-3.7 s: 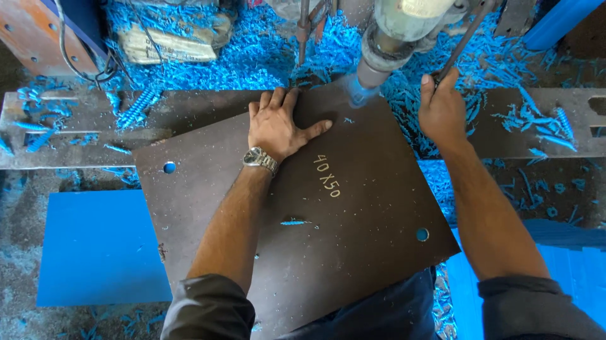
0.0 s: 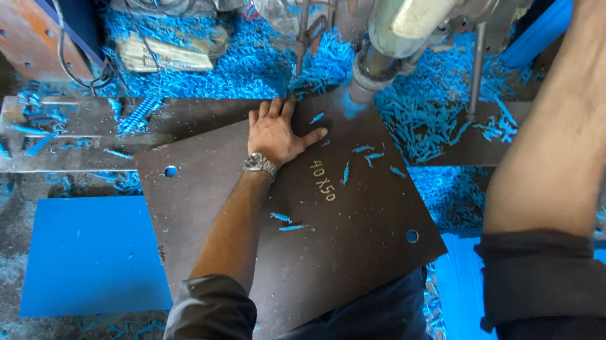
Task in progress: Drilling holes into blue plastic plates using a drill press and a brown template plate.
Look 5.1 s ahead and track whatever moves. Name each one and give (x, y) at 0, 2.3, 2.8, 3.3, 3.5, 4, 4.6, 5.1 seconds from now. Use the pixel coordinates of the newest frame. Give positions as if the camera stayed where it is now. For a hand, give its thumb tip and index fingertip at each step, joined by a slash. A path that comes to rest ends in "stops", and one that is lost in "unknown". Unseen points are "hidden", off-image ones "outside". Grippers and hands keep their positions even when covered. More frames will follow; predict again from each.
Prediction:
brown 40x50 template plate stacked on blue plates: (290, 210) (278, 198) (283, 208) (283, 210) (280, 207) (274, 216) (274, 204) (266, 204)
drill press metal feed lever: hidden (456, 54) (470, 50) (488, 45) (468, 52) (467, 28) (462, 15) (459, 13)
left hand: (325, 134)/(290, 96) (324, 125)/(292, 81) (321, 126)/(289, 83) (323, 129)/(290, 85) (321, 128)/(289, 85) (326, 143)/(297, 105) (411, 292)/(418, 278) outside

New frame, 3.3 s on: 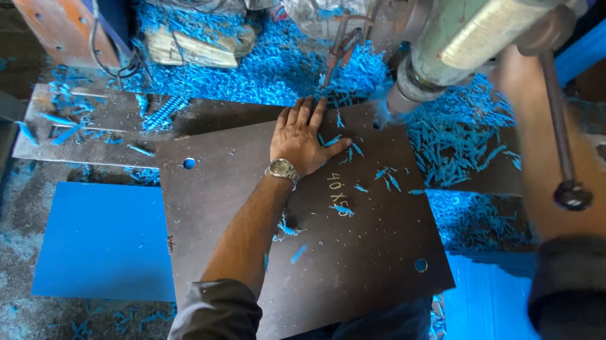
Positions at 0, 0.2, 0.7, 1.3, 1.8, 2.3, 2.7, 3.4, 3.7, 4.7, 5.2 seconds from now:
brown 40x50 template plate stacked on blue plates: (301, 219) (298, 216) (291, 225) (291, 211) (284, 211) (309, 207) (309, 192) (313, 201) (318, 214) stops
drill press metal feed lever: (530, 71) (509, 77) (510, 53) (506, 38) (503, 36) (502, 35) (506, 39) (509, 52) (510, 52) (505, 79) (522, 87)
left hand: (349, 142)/(320, 95) (348, 141)/(319, 95) (351, 156)/(325, 116) (426, 316)/(434, 303) outside outside (202, 336)/(188, 316) (195, 332)/(200, 311) (276, 242)/(257, 231) (324, 125)/(286, 90) (322, 128)/(285, 95)
right hand: (515, 25)/(488, 16) (525, 83)/(490, 120) (511, 68)/(488, 102) (513, 57)/(482, 91) (508, 58)/(478, 91) (508, 55)/(479, 86) (513, 58)/(483, 93) (514, 71)/(484, 104) (516, 72)/(484, 108) outside/(602, 82) unknown

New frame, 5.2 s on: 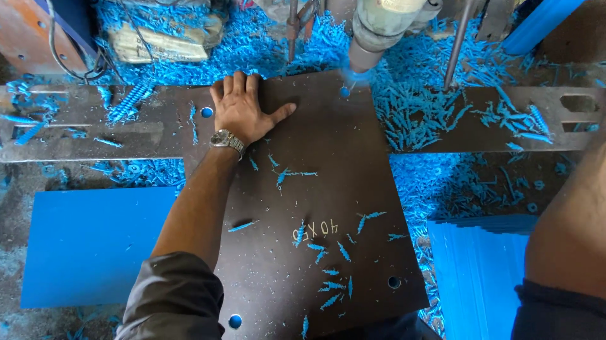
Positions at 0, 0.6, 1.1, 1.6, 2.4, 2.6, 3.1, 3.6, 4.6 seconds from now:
drill press metal feed lever: (485, 49) (507, 59) (480, 55) (469, 52) (458, 51) (458, 50) (452, 46) (452, 42) (450, 33)

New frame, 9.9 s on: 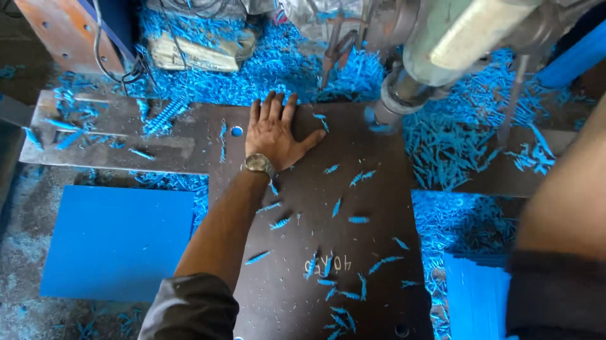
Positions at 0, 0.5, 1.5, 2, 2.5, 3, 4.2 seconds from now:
brown 40x50 template plate stacked on blue plates: (312, 227) (313, 225) (314, 219) (294, 216) (280, 213) (277, 186) (294, 192)
drill press metal feed lever: hidden (517, 61) (529, 65) (522, 64) (526, 59) (531, 49) (540, 52)
left hand: (322, 132)/(290, 90) (322, 130)/(289, 87) outside/(440, 330) unknown

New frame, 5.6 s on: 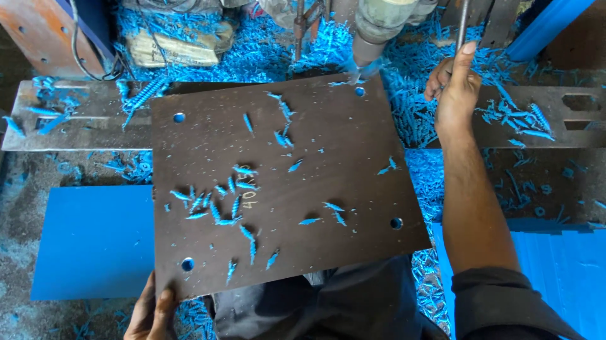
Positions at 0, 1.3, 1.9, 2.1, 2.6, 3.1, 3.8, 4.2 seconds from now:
brown 40x50 template plate stacked on blue plates: (281, 176) (272, 180) (270, 182) (272, 181) (273, 177) (271, 177) (270, 175) (274, 179)
drill press metal feed lever: (463, 26) (467, 29) (463, 35) (465, 36) (468, 42) (467, 46) (459, 45) hidden
left hand: (166, 294)/(156, 275) (242, 101)/(223, 88) (301, 115)/(266, 82) (302, 114)/(264, 81) (303, 112)/(264, 78) (298, 116)/(267, 82) stops
right hand: (476, 49)/(452, 86) (479, 55)/(455, 92) (473, 59)/(452, 93) (476, 58)/(454, 94) (481, 58)/(457, 97) (481, 59)/(456, 91) (477, 56)/(455, 86) unknown

